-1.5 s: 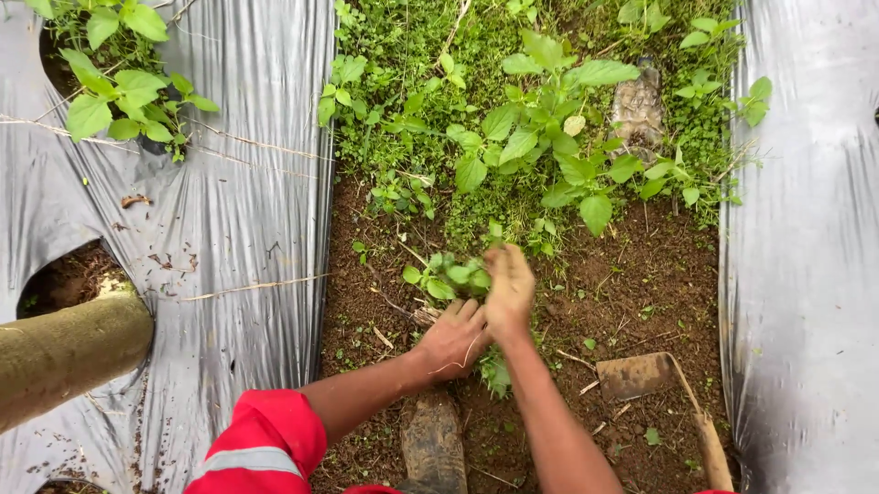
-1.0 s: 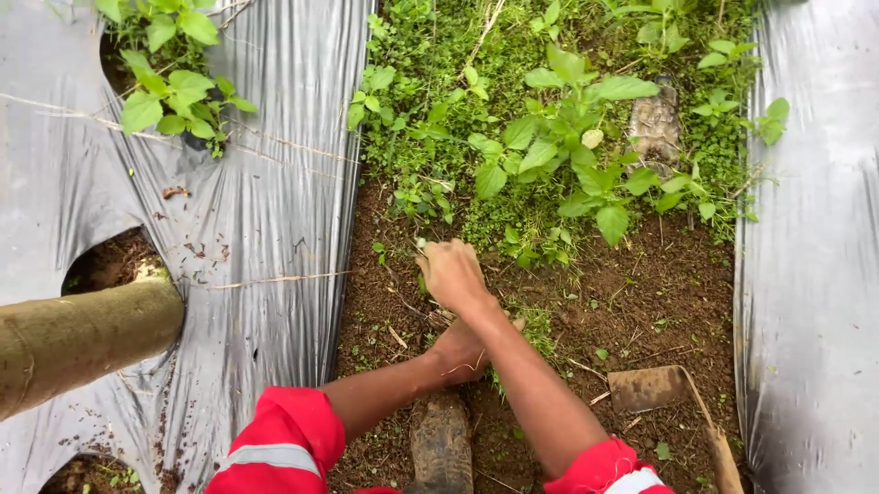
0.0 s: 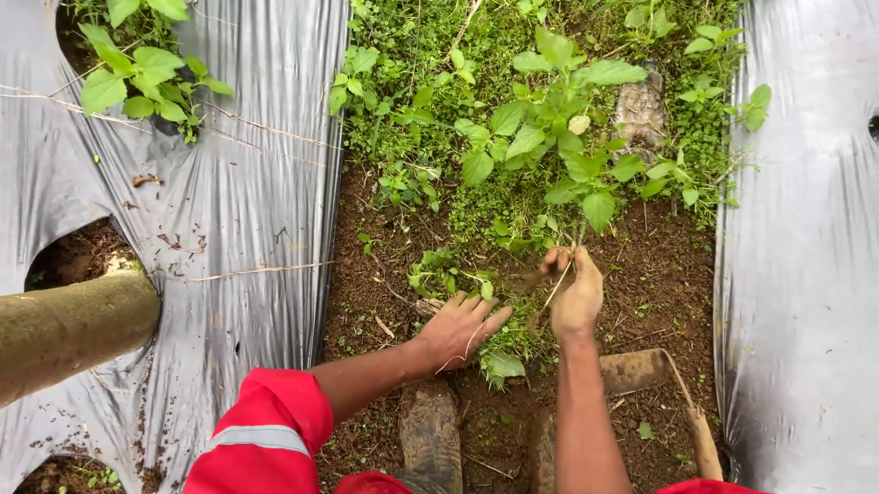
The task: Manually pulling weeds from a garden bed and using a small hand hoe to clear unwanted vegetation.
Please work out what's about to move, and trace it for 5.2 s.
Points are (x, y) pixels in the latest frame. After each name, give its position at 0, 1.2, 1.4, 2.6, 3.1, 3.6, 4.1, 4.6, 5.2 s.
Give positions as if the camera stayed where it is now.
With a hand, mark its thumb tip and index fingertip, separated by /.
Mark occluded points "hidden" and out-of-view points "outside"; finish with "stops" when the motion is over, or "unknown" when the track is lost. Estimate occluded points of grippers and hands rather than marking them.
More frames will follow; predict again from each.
bunch of green weeds with pale roots: (500, 343) (497, 354) (495, 357) (500, 344) (508, 328) (516, 324) (517, 318) stops
left hand: (477, 333)/(510, 307) (472, 345)/(496, 325) (475, 340)/(494, 326) (460, 332)/(506, 289) (462, 340)/(498, 298) (468, 331)/(506, 294) stops
right hand: (574, 252)/(552, 266) (460, 268)/(464, 267) (481, 281)/(484, 278) (513, 290)/(524, 282) (543, 249)/(563, 229) (559, 265)/(559, 259) (544, 276)/(537, 266) (546, 242)/(547, 239) (538, 242)/(539, 236)

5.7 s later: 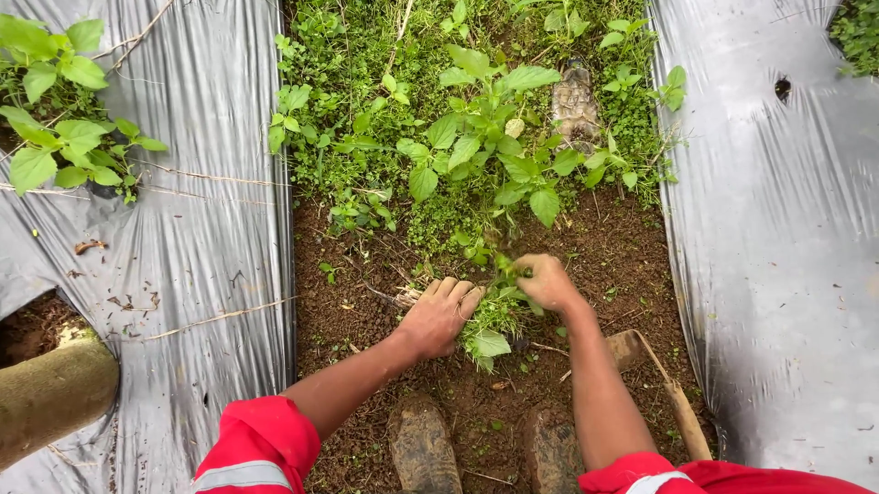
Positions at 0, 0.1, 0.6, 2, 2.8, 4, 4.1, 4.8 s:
bunch of green weeds with pale roots: (488, 322) (488, 323) (489, 322) (483, 344) stops
left hand: (447, 343)/(476, 295) (447, 344)/(477, 296) (448, 344)/(476, 294) (435, 346)/(474, 323) (437, 351)/(475, 310) stops
right hand: (516, 285)/(505, 270) (498, 272)/(504, 245) (498, 292)/(494, 284) (520, 280)/(500, 276) (479, 247)/(480, 242) (460, 259)/(475, 224) (455, 249)/(463, 227) (444, 234)/(456, 214)

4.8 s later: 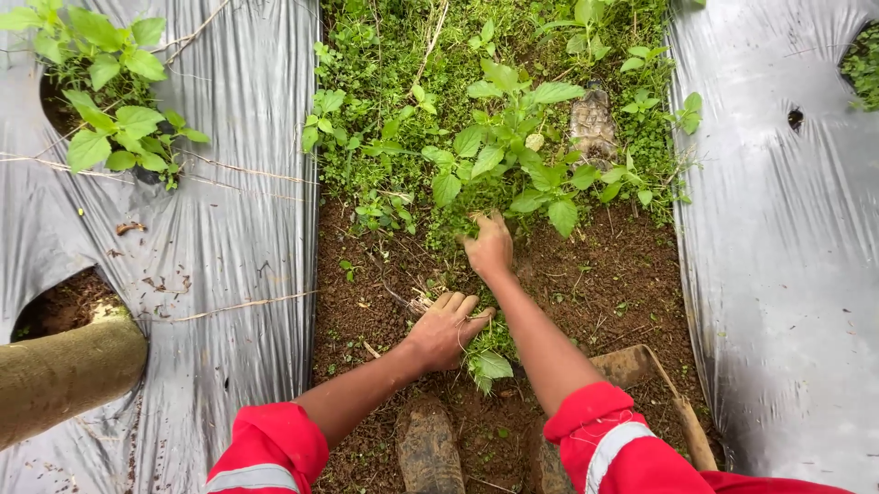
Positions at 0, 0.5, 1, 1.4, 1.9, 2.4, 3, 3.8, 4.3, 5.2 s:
tuft of fine-leaved weeds: (460, 231) (460, 231) (459, 235) (479, 255) (527, 255) (537, 262) (497, 303) hidden hidden hidden
right hand: (459, 238)/(472, 220) (487, 281)/(487, 276) (467, 241)/(467, 231) (489, 265)/(488, 258) (509, 253)/(519, 249) (511, 258)/(518, 253) (504, 307)/(492, 274) (450, 224)/(458, 218) (426, 215)/(457, 198) (452, 245)/(451, 234)

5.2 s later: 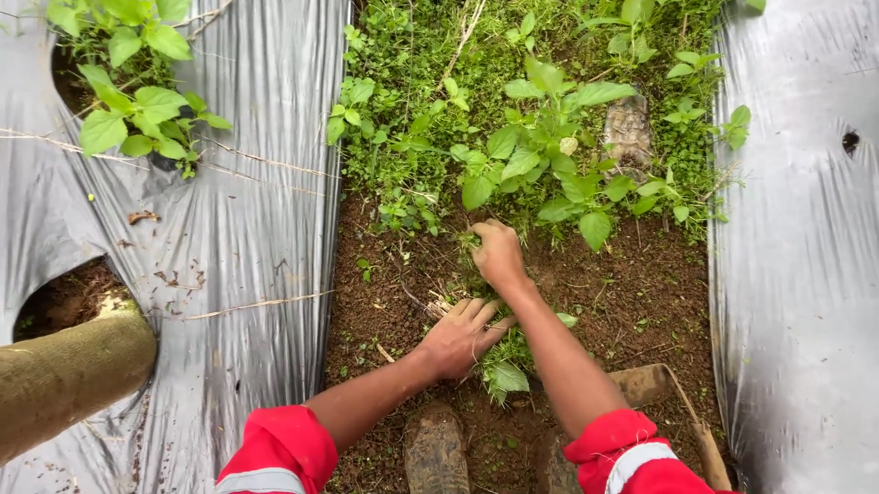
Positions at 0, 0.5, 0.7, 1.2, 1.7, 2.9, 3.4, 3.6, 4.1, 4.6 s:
bunch of green weeds with pale roots: (503, 355) (508, 355) (503, 357) (511, 356) (516, 356) (560, 337) (536, 308) stops
low broad-leaved weed: (584, 200) (584, 200) (584, 200) (584, 200) (584, 200) (584, 200) (581, 193) (557, 182) (584, 240) (577, 283)
left hand: (477, 353)/(507, 323) (470, 362)/(506, 323) (473, 352)/(504, 323) (462, 356)/(514, 321) (465, 359)/(519, 322) (529, 325)/(545, 311) (497, 314)/(535, 280) (500, 309)/(539, 277) (495, 300)/(541, 279) (496, 312)/(534, 279)
right hand: (470, 250)/(469, 238) (475, 282)/(484, 254) (478, 274)/(473, 263) (523, 302)/(528, 283) (546, 311)/(535, 301) (597, 286)/(595, 275) (579, 229)/(600, 193) (565, 206)/(565, 194) (577, 274)/(563, 285) (589, 185)/(583, 160)

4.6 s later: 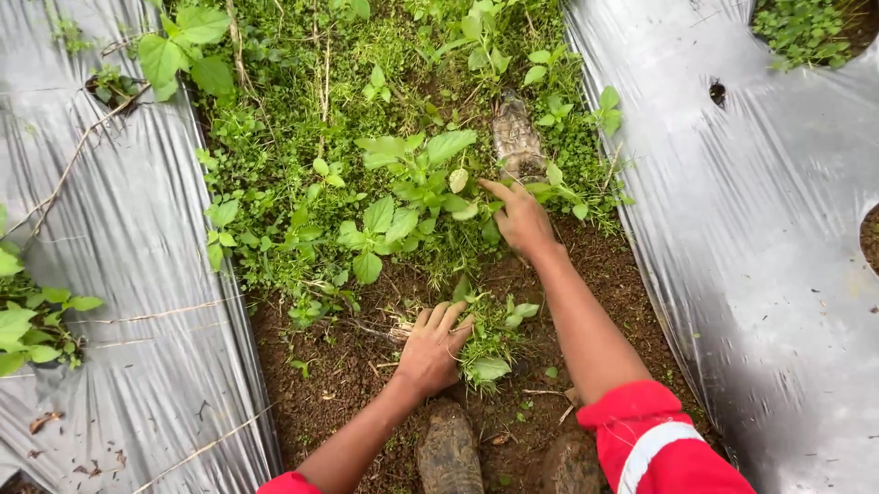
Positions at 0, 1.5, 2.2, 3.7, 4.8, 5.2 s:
bunch of green weeds with pale roots: (485, 340) (479, 348) (481, 339) (474, 338) (472, 365) (470, 352)
tall broad-leaved weed: (415, 155) (417, 186) (467, 291) hidden hidden hidden
weed with oval green leaves: (376, 235) (376, 235) (376, 235) (385, 232) (464, 329) (451, 312)
left hand: (445, 363)/(471, 320) (446, 367)/(470, 314) (439, 360)/(470, 318) (460, 349)/(462, 324) (444, 367)/(463, 347) (430, 373)/(457, 331)
right hand: (495, 212)/(483, 189) (437, 227)/(438, 235) (443, 215)/(441, 187) (404, 257)/(406, 259) (447, 297)/(438, 268) (476, 255)/(476, 249)

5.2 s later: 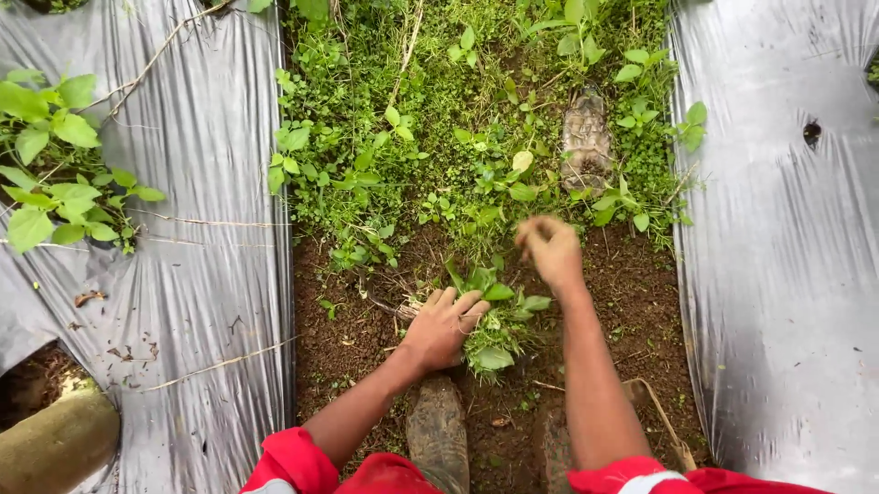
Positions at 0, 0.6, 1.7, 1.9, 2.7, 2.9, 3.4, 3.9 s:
bunch of green weeds with pale roots: (492, 329) (489, 331) (492, 329) (491, 329) (498, 325) (511, 318) stops
left hand: (448, 340)/(483, 306) (448, 341)/(484, 307) (452, 341)/(482, 307) (451, 342)/(481, 307) (445, 333)/(491, 302) (458, 321)/(509, 295) (466, 324)/(508, 286) (466, 327)/(508, 288)
right hand: (522, 235)/(522, 230) (501, 277)/(498, 274) (488, 269)/(486, 261) (451, 250)/(465, 227) (550, 252)/(581, 238) (554, 250)/(561, 241) (537, 250)/(561, 231) (539, 273)/(536, 263)

